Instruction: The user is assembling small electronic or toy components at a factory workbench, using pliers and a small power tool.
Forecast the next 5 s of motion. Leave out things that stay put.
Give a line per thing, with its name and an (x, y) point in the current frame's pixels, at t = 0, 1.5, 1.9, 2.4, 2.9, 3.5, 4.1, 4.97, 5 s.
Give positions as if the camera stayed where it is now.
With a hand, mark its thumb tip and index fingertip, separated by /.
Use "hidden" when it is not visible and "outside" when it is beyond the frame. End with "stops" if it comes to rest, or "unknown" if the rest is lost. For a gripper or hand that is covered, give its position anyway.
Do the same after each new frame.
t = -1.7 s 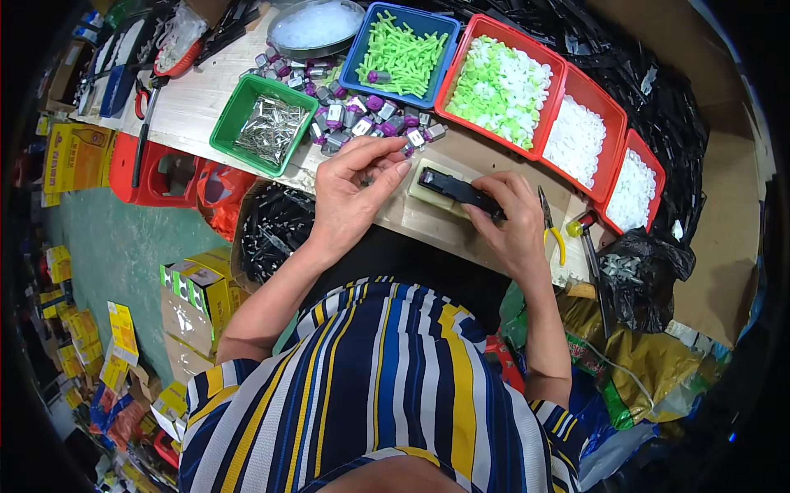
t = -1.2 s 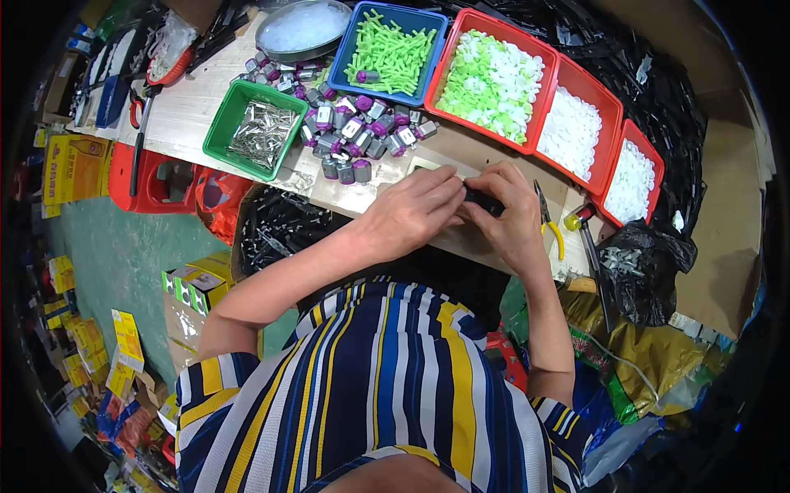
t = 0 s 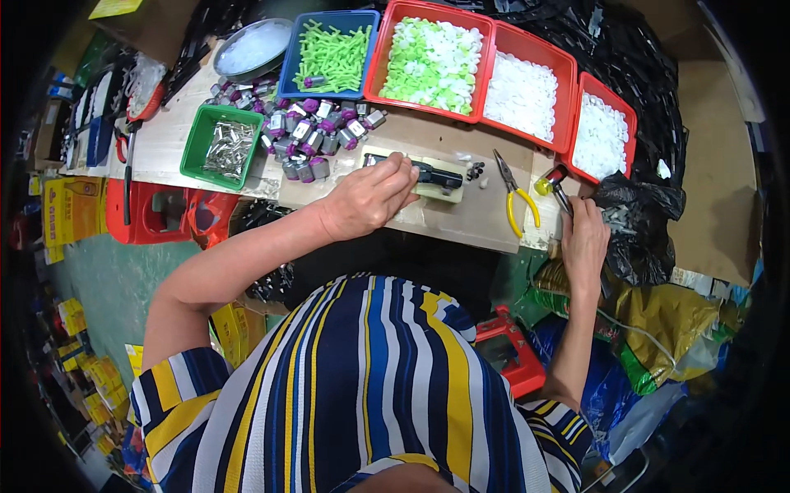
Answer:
black plastic assembled toy body: (420, 171) (410, 166) (413, 169) (415, 166) (409, 168) (414, 171) (420, 173) (426, 156) (419, 161)
small hammer with yellow and red head: (568, 210) (464, 196) (427, 170) (407, 144) (428, 201) (446, 174) (490, 207) (525, 197) (525, 197)
left hand: (409, 194)/(416, 170) (407, 212)/(417, 179) (411, 213)/(419, 180) (415, 210)/(417, 180) (397, 192)/(399, 164) (396, 196)/(400, 165) (398, 196)/(398, 166) (421, 136)/(441, 134) (422, 135)/(447, 143)
right hand: (571, 215)/(573, 201) (479, 203)/(475, 169) (460, 180)/(444, 142) (437, 169)/(422, 136) (460, 195)/(451, 166) (466, 183)/(464, 152) (501, 205)/(500, 179) (530, 215)/(542, 203) (536, 215)/(547, 201)

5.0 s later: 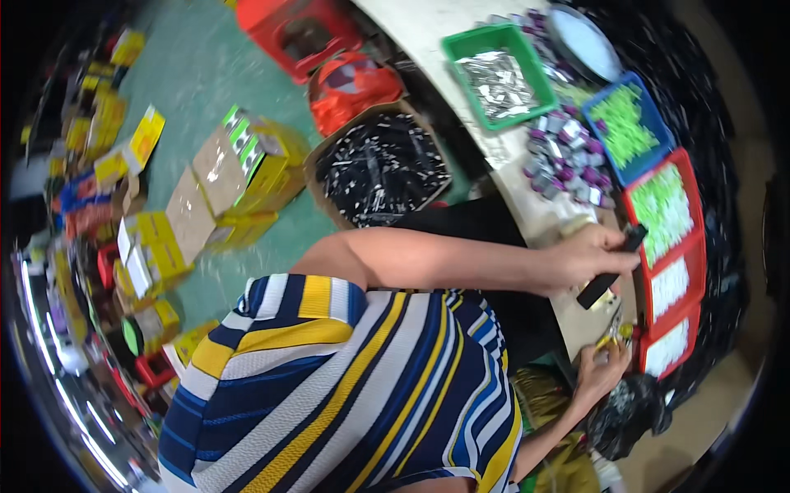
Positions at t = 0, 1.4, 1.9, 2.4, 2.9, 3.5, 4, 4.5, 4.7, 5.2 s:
black plastic assembled toy body: (612, 266) (567, 264) (568, 291) (572, 270) (568, 266) (567, 269) (496, 243) hidden hidden hidden
yellow-handled pliers: (612, 332) (607, 302) (599, 320) (611, 306) (604, 306) (601, 312) (598, 310) (614, 335) (617, 329) (621, 328)
left hand: (635, 260)/(634, 275) (572, 280)/(587, 260) (571, 300)/(567, 310) (575, 291)/(595, 272) (574, 290)/(591, 272) (573, 291)/(584, 275) (501, 262)/(509, 250) (498, 227)/(504, 210) (559, 198)/(576, 191) (561, 195)/(579, 187)
right hand: (596, 347)/(609, 346) (582, 319)/(587, 318) (576, 341)/(586, 330) (582, 330)/(593, 309) (582, 327)/(591, 318) (580, 330)/(587, 322) (577, 327)/(585, 321) (595, 348)/(608, 343) (598, 350)/(615, 343) (694, 176)/(698, 173)

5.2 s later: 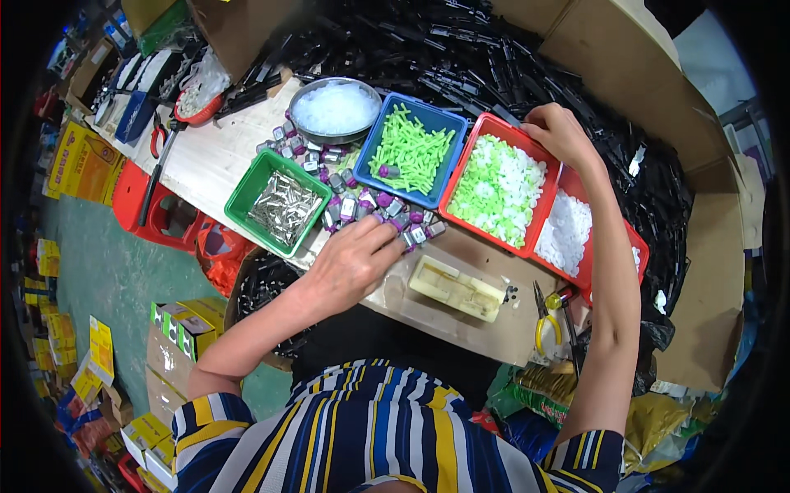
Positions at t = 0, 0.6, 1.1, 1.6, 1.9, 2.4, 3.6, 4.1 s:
black plastic housing half: (528, 123) (515, 159) (458, 282) (461, 284) (462, 284) (453, 281) (424, 281) (424, 281)
small silver motor with purple cap: hidden hidden hidden hidden hidden hidden (390, 252) (419, 316)
left hand: (392, 258)/(400, 243) (402, 272)/(411, 258) (419, 306)/(431, 289) (419, 304)/(436, 284) (415, 304)/(433, 284) (408, 300)/(416, 283) (394, 263)/(396, 226) (411, 331)/(430, 297)
right hand: (530, 121)/(534, 113) (518, 177)/(531, 166) (463, 305)/(459, 289) (468, 310)/(459, 288) (469, 304)/(461, 288) (447, 270)/(449, 257) (397, 268)/(394, 245) (433, 323)/(426, 300)

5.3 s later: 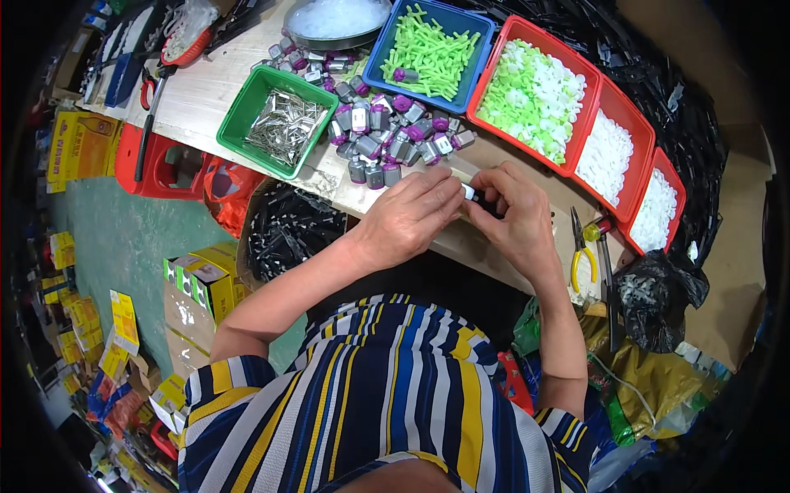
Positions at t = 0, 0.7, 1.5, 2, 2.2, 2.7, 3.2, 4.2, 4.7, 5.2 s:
small green plastic gear: hidden hidden (533, 127) (513, 144) (500, 145) (447, 168) (457, 175) (469, 179) stops
thin metal axle pin: hidden hidden hidden hidden (291, 119) (431, 184) (446, 188) (458, 190) stops
left hand: (450, 215)/(459, 193) (439, 215)/(450, 188) (311, 125)/(310, 118) (298, 121)/(296, 116) (292, 120)/(290, 116) (417, 195)/(413, 191) (433, 199)/(430, 198) (446, 200)/(441, 198) stops
right hand: (471, 204)/(479, 185) (516, 115)/(517, 108) (540, 124)/(545, 125) (527, 144)/(530, 141) (513, 146)/(517, 143) (451, 172)/(458, 165) (466, 177)/(470, 170) (476, 181)/(484, 174) (480, 178)/(481, 173) (477, 184)/(483, 176)

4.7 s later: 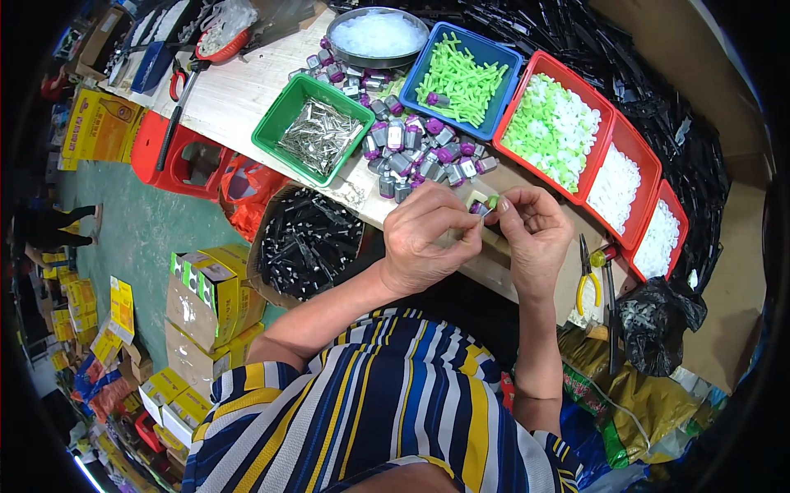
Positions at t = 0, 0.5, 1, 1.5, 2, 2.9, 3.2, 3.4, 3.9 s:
small green plastic gear: (492, 202) (490, 204) (487, 212) (492, 233) (508, 231) (502, 223) stops
thin metal axle pin: (486, 213) (483, 213) (484, 217) (484, 233) hidden hidden hidden hidden hidden
left hand: (472, 221)/(470, 220) (471, 218)/(467, 215) (477, 220)/(475, 215) (484, 247)/(495, 215) (479, 246)/(491, 210) (479, 252)/(499, 230) stops
right hand: (501, 200)/(502, 195) (498, 205)/(504, 198) (496, 217)/(504, 211) (499, 233)/(506, 226) (519, 234)/(523, 226) (511, 228)/(514, 219) unknown

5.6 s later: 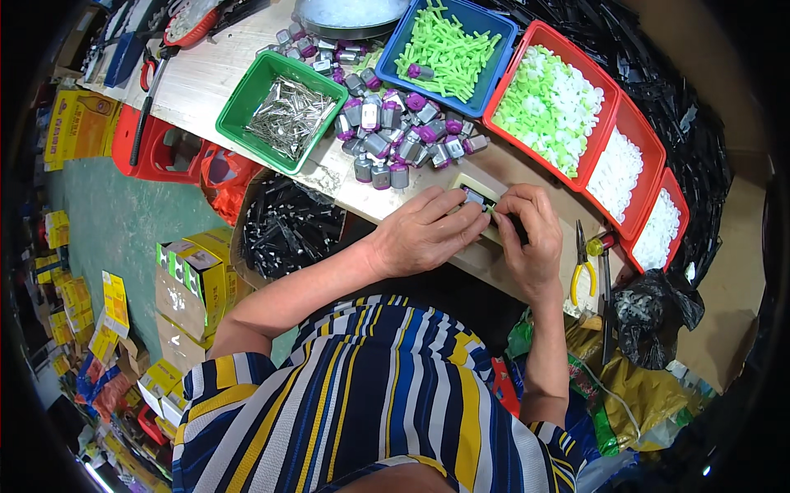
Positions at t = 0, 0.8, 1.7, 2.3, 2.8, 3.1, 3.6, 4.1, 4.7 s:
small white plastic gear: hidden hidden hidden hidden (601, 183) (527, 189) (488, 209) (484, 215) (488, 224)
thin metal axle pin: hidden hidden hidden hidden (297, 103) (353, 135) (485, 225) (487, 229) (487, 218)
left hand: (466, 236)/(484, 216) (468, 233)/(485, 216) (387, 168)/(385, 142) (305, 118)/(304, 109) (294, 111)/(291, 102) (461, 205)/(469, 194) (471, 237)/(476, 223) (473, 241)/(480, 229) (479, 208)/(479, 209)

